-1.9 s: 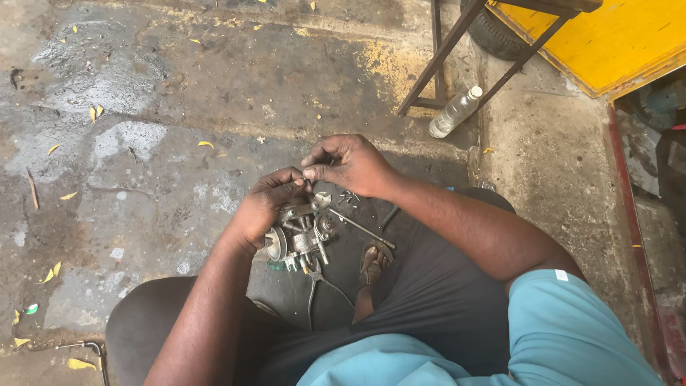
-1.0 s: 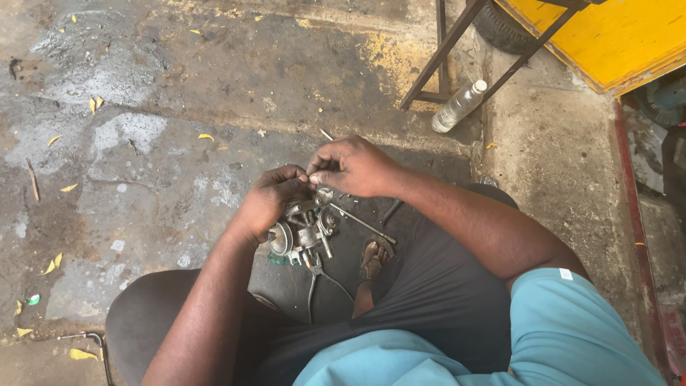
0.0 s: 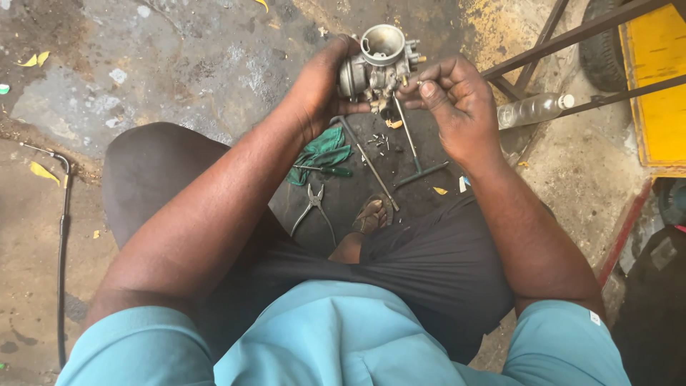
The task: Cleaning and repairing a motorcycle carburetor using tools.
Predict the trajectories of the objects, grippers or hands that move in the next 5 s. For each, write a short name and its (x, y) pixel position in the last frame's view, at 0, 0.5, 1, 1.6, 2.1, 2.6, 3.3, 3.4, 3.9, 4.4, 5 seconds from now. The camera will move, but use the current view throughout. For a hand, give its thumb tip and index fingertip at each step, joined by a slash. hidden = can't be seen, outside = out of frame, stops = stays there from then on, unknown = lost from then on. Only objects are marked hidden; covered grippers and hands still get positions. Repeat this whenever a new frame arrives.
metal carburetor: (378, 71) (384, 88) (406, 101) (404, 87) (401, 88) (396, 76) (386, 76) (386, 76) (358, 88) stops
small metal screw: (419, 83) (418, 86) (446, 66) (453, 58) (450, 64) (451, 72) hidden hidden hidden hidden hidden
left hand: (353, 44)/(369, 53) (364, 47)/(375, 80) (383, 70)/(385, 106) (394, 72)/(379, 81) (388, 58)/(376, 78) (376, 47)/(384, 66) (372, 50)/(353, 55) (371, 48)/(360, 57) (346, 61)/(337, 77) stops
right hand: (425, 82)/(423, 81) (423, 88)/(422, 85) (449, 67)/(450, 68) (457, 59)/(456, 59) (455, 64)/(458, 64) (459, 73)/(466, 64) (418, 96)/(417, 92) (415, 97)/(416, 94) (392, 114)/(395, 100) stops

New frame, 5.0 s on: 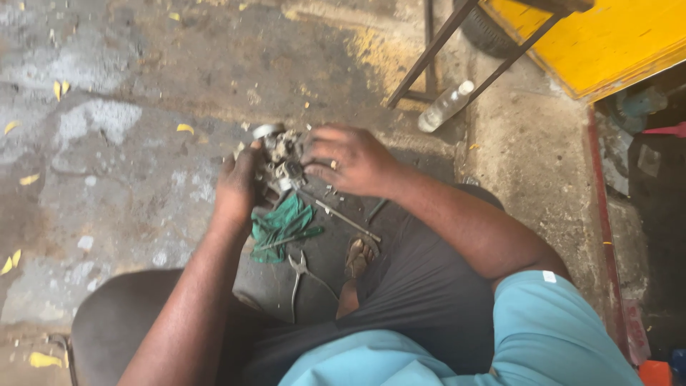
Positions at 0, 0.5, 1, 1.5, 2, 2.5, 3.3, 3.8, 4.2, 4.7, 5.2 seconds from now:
metal carburetor: (278, 160) (300, 163) (282, 158) (275, 127) (280, 126) (302, 169) (304, 174) stops
green-handled screwdriver: (292, 238) (292, 238) (292, 238) (287, 248) (234, 191) (297, 165) (288, 169) (281, 178) (270, 184) (266, 189) (273, 188)
left hand: (251, 145)/(259, 154) (256, 147)/(266, 156) (250, 142)/(257, 150) (231, 118)/(257, 112) (237, 117)/(260, 125) (283, 142)/(298, 150) (290, 147)/(295, 161) (287, 145)/(296, 159) (282, 149)/(294, 159) (285, 150)/(296, 159) (287, 152)/(299, 160)
right hand: (307, 174)/(308, 162) (338, 161)/(348, 156) (323, 217)/(326, 215) (330, 239)/(321, 234) (336, 156)/(331, 133) (360, 149)/(350, 103) (338, 158)/(352, 92) (335, 161)/(336, 95) (331, 169)/(325, 105) (331, 172)/(315, 123) (332, 171)/(329, 116)

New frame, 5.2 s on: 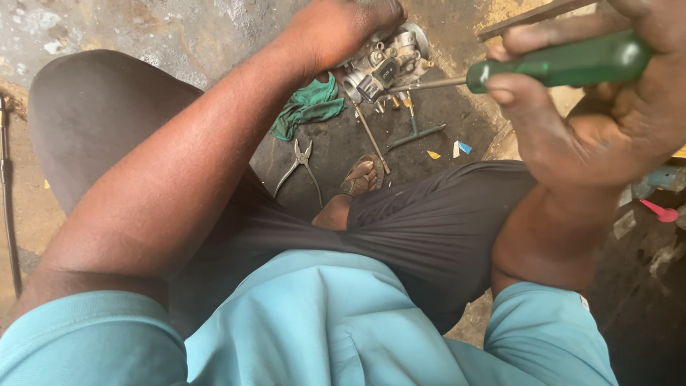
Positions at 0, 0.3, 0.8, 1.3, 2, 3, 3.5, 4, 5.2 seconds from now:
left hand: (392, 20)/(390, 41) (398, 16)/(390, 37) (401, 16)/(383, 39) (398, 20)/(389, 39) (395, 20)/(388, 39) (401, 17)/(371, 51) (402, 13)/(375, 41) (392, 10)/(365, 41) (387, 15)/(364, 40)
right hand: (489, 83)/outside (495, 80)/outside (493, 85)/(612, 5) (487, 92)/outside (482, 104)/(573, 30) (495, 91)/outside (492, 76)/(560, 13) (474, 82)/(546, 16) (467, 76)/(551, 14)

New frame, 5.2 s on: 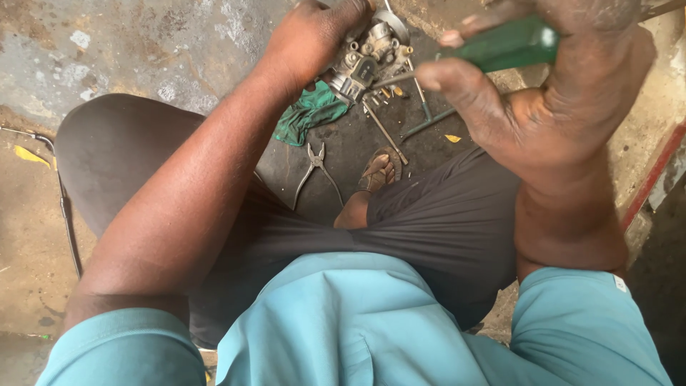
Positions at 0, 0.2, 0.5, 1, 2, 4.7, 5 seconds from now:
metal carburetor: (368, 58) (367, 56) (355, 49) (338, 50) (199, 71) (220, 181) (239, 190)
green-handled screwdriver: (466, 59) (466, 64) (458, 29) (539, 99) hidden (505, 121) (497, 62)
left hand: (362, 1)/(349, 30) (365, 9)/(350, 23) (343, 1)/(335, 19) (295, 2)/(310, 26) (160, 125)/(183, 115) (207, 157)/(194, 152) (233, 154)/(221, 143)
right hand: (421, 64)/outside (420, 62)/outside (449, 39)/outside (538, 75)/(547, 54) (572, 177)/(573, 171) (502, 119)/(506, 118) (519, 55)/(527, 35)

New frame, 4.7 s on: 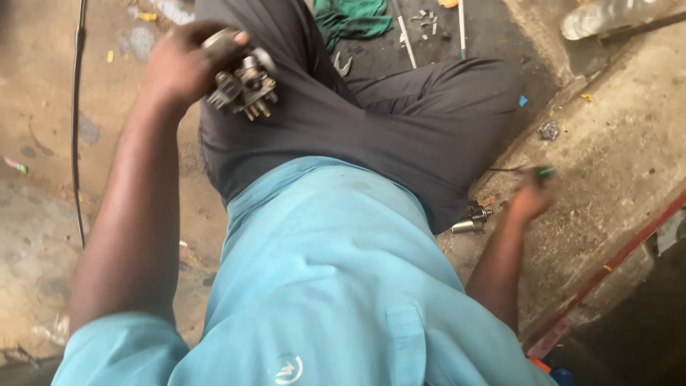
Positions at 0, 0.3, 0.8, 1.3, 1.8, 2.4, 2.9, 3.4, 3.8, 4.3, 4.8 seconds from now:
metal carburetor: (240, 77) (256, 95) (252, 106) (258, 110) (261, 108) (255, 114) (254, 114) (256, 111) (257, 112) stops
green-handled screwdriver: (531, 172) (560, 84) (361, 60) (269, 107) (273, 106) (269, 124) (265, 127) (263, 124) (259, 132) (260, 128) (269, 130)
left hand: (240, 41)/(229, 37) (267, 51)/(259, 39) (237, 62)/(247, 62) (257, 59)/(273, 70) (261, 56)/(278, 68) (254, 50)/(270, 74) (245, 45)/(266, 76) (253, 44)/(271, 74) (258, 44)/(273, 66) stops
right hand: (528, 168)/(532, 170) (587, 81)/(601, 67) (376, 56)/(417, 5) (269, 113)/(291, 69) (274, 113)/(291, 73) (275, 117)/(292, 97) (287, 126)/(288, 96) (277, 124)/(290, 97) (269, 137)/(285, 107) (269, 151)/(280, 108) (283, 131)/(284, 90)

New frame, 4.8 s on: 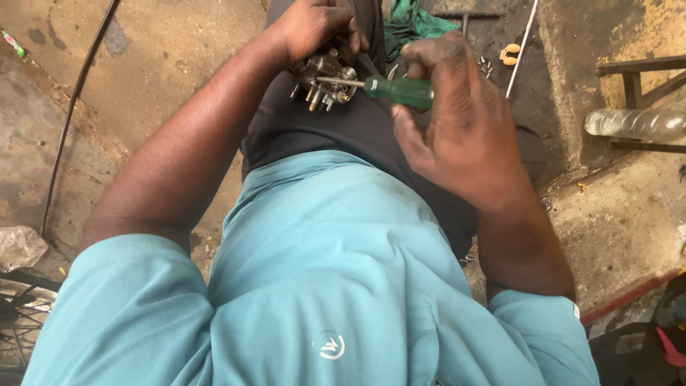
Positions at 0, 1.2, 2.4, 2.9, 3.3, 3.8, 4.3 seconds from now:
metal carburetor: (324, 78) (325, 76) (323, 84) (335, 88) (315, 94) (322, 97) (321, 96)
green-handled screwdriver: (381, 88) (378, 86) (376, 96) (407, 101) (401, 119) (408, 135) (417, 129)
left hand: (352, 12)/(353, 41) (354, 8)/(356, 42) (349, 25)/(354, 44) (349, 28)/(353, 29) (336, 35)/(338, 55) (335, 44)/(343, 65) (330, 44)/(339, 64)
right hand: (391, 94)/(419, 55) (389, 93)/(420, 45) (383, 107)/(415, 42) (408, 115)/(438, 61) (390, 140)/(431, 71) (395, 158)/(429, 89) (399, 141)/(440, 86)

